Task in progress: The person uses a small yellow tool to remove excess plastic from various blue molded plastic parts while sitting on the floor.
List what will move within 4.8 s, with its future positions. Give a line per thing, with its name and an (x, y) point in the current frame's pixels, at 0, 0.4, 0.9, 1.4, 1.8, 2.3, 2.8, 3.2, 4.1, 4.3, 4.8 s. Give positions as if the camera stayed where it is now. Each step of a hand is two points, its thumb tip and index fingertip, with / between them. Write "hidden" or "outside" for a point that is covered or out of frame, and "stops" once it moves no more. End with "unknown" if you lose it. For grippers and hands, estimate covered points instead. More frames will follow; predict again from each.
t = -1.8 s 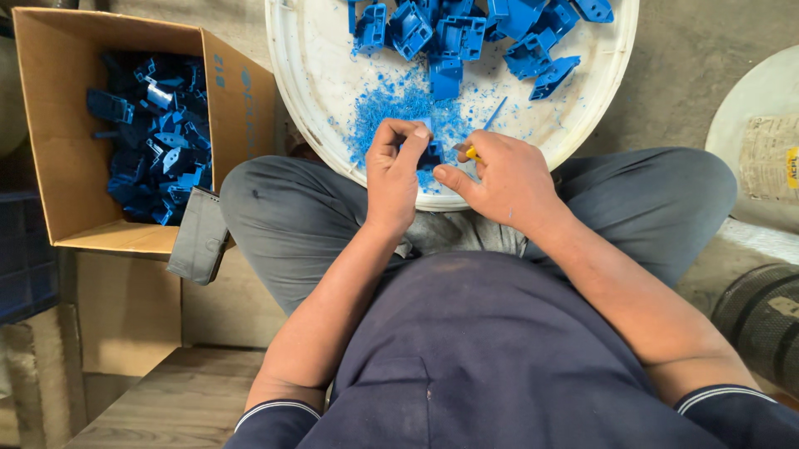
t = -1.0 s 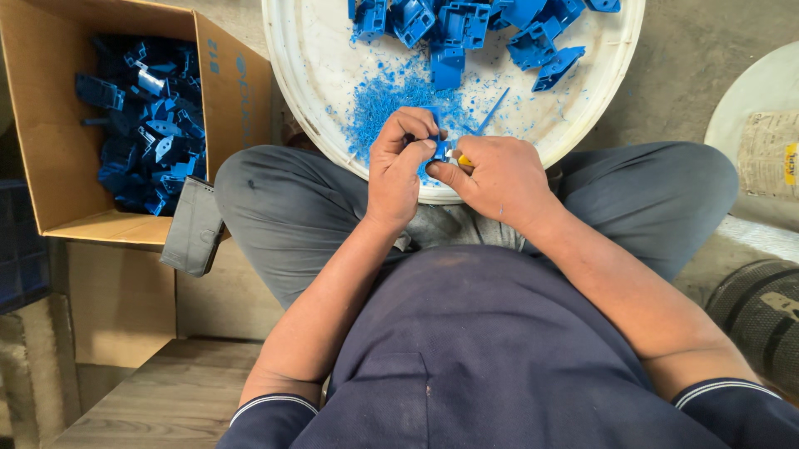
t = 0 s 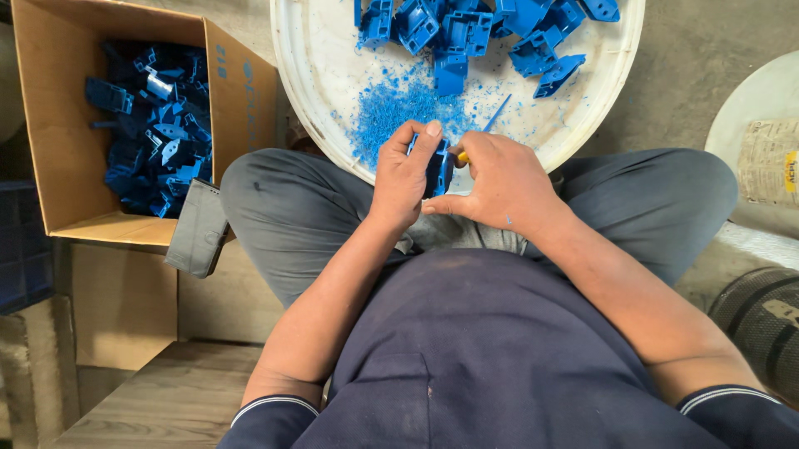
blue molded plastic part: (437, 165) (436, 162) (435, 160) (436, 158) (434, 156) (432, 151) (423, 140) (426, 144) (428, 153) (432, 157) (434, 157)
yellow utility knife: (463, 157) (462, 158) (467, 152) (461, 166) (460, 159) (458, 168) (468, 166) (467, 155) (464, 131) (455, 129) (452, 158)
left hand: (434, 127)/(438, 145) (436, 123)/(438, 144) (432, 118)/(433, 141) (434, 118)/(436, 140) (433, 114)/(432, 138) (429, 108)/(430, 132) (398, 99)/(405, 114) (397, 118)/(409, 124) (407, 114)/(415, 120) (419, 114)/(424, 131) (424, 112)/(428, 131)
right hand: (428, 215)/(463, 163) (427, 206)/(465, 166) (429, 213)/(464, 157) (427, 205)/(457, 171) (425, 203)/(461, 161) (422, 196)/(461, 173) (434, 184)/(467, 180) (431, 172)/(467, 167) (469, 129)/(481, 126) (455, 127)/(473, 126) (457, 156)/(471, 152)

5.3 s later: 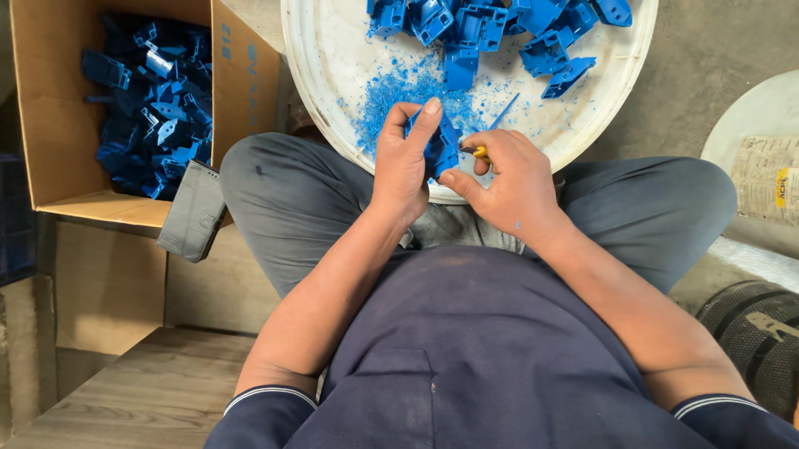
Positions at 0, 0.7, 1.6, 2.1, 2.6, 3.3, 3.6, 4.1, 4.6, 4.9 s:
right hand: (442, 177)/(464, 146) (437, 180)/(470, 163) (438, 178)/(472, 156) (439, 177)/(469, 159) (436, 187)/(467, 155) (438, 181)/(469, 156) (435, 181)/(471, 156) (435, 182)/(470, 159) stops

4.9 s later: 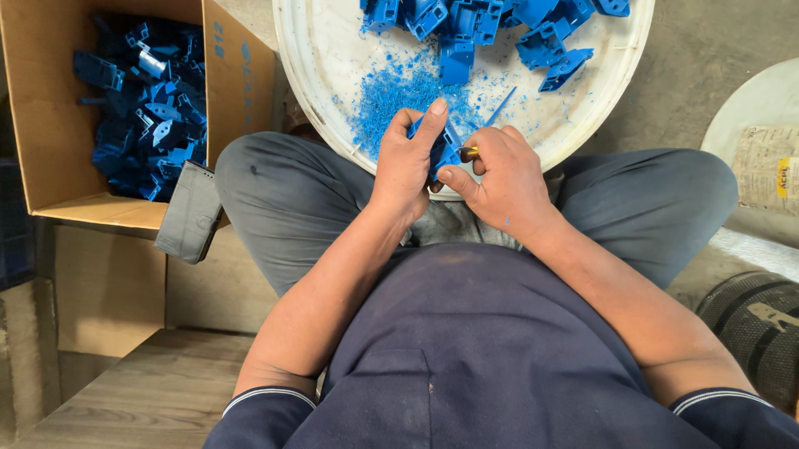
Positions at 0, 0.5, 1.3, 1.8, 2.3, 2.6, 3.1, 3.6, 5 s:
blue molded plastic part: (441, 148) (440, 149) (440, 140) (443, 148) (442, 147) (444, 148) (442, 144) (446, 143) (413, 95)
yellow utility knife: (471, 152) (470, 152) (469, 154) (473, 154) (470, 170) (472, 161) (490, 147) (492, 146) (475, 165)
left hand: (438, 104)/(432, 125) (436, 103)/(431, 125) (446, 102)/(429, 122) (450, 108)/(432, 131) (448, 111)/(431, 130) (450, 112)/(438, 125) (436, 101)/(431, 115) (435, 104)/(430, 124) (402, 60)/(396, 54)
right hand: (436, 178)/(471, 159) (436, 178)/(471, 157) (437, 175)/(467, 153) (437, 186)/(470, 153) (441, 193)/(478, 175) (432, 193)/(474, 165) (448, 173)/(470, 130) (452, 169)/(464, 125) (478, 190)/(461, 170)

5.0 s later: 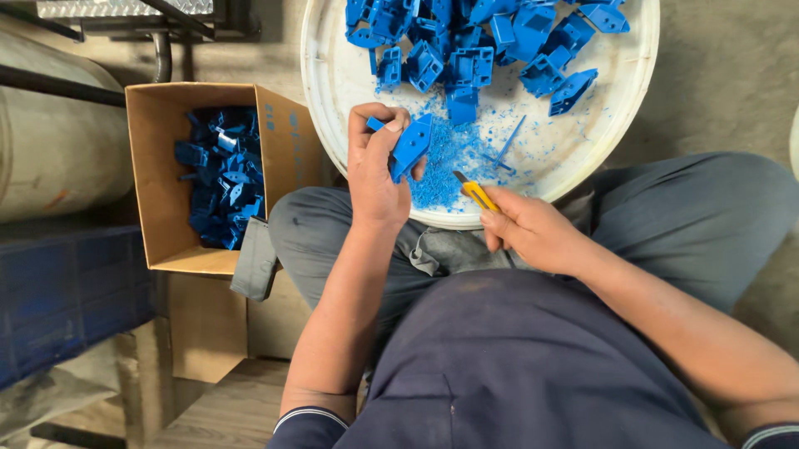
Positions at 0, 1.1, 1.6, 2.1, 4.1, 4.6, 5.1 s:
blue molded plastic part: (407, 146) (426, 150) (425, 158) (438, 167) (405, 159) (414, 162) (418, 171)
yellow utility knife: (479, 196) (449, 183) (456, 174) (466, 181) (452, 173) (445, 188) (436, 210)
left hand: (393, 121)/(388, 117) (412, 136)/(403, 135) (409, 140)/(403, 141) (421, 150)/(416, 155) (388, 147)/(396, 143) (407, 136)/(399, 142) (410, 146)/(402, 151)
right hand: (485, 217)/(468, 202) (459, 208)/(455, 188) (466, 196)/(460, 171) (475, 210)/(478, 200) (457, 202)/(455, 183) (451, 205)/(456, 201) (448, 219)/(428, 223)

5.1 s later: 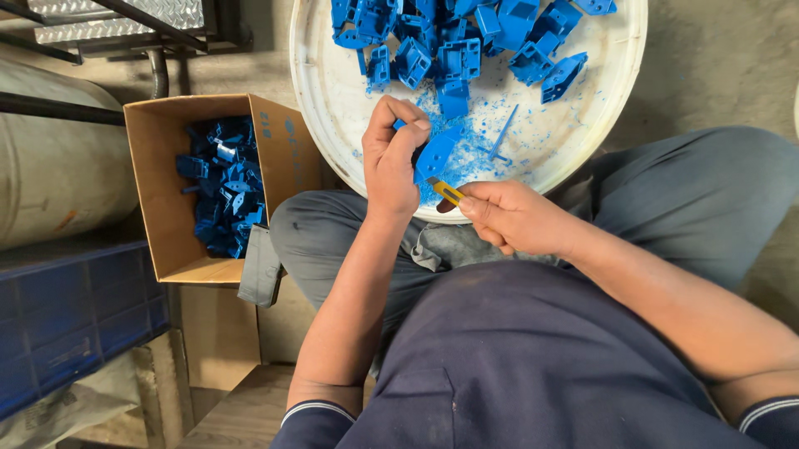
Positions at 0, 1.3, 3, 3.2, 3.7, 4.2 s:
blue molded plastic part: (431, 152) (427, 169) (439, 166) (438, 171) (459, 139) (429, 165)
yellow utility knife: (451, 193) (475, 194) (528, 157) (529, 158) (540, 138) (462, 181)
left hand: (422, 126)/(413, 131) (413, 169)/(413, 157) (470, 133)/(444, 117) (464, 143)/(442, 127) (472, 161)/(453, 123) (448, 201)/(445, 151)
right hand: (464, 202)/(443, 208) (475, 218)/(474, 211) (525, 162)/(511, 168) (525, 160)/(520, 166) (533, 158)/(535, 150) (470, 190)/(465, 175)

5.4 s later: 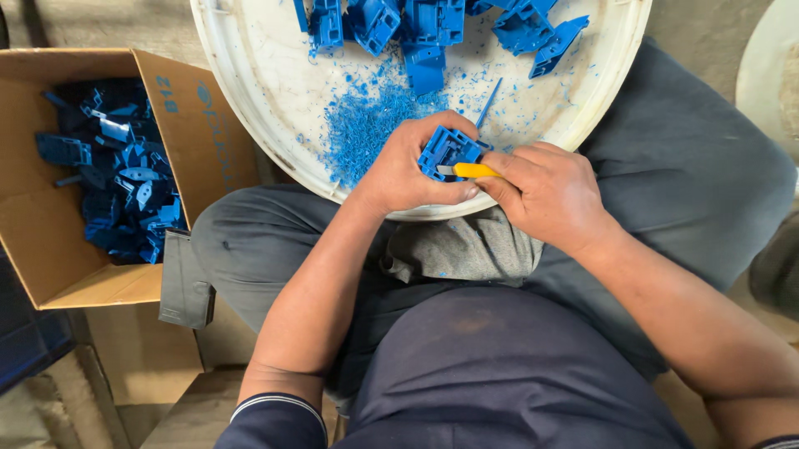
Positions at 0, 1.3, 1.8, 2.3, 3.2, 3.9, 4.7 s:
yellow utility knife: (474, 171) (482, 153) (497, 147) (493, 159) stops
left hand: (473, 194)/(474, 145) (499, 166)/(463, 127) (493, 181)/(460, 111) (482, 191)/(464, 126) (482, 185)/(467, 128) stops
right hand: (480, 181)/(485, 164) (501, 168)/(492, 145) (502, 158)/(500, 141) (493, 169)/(497, 151) stops

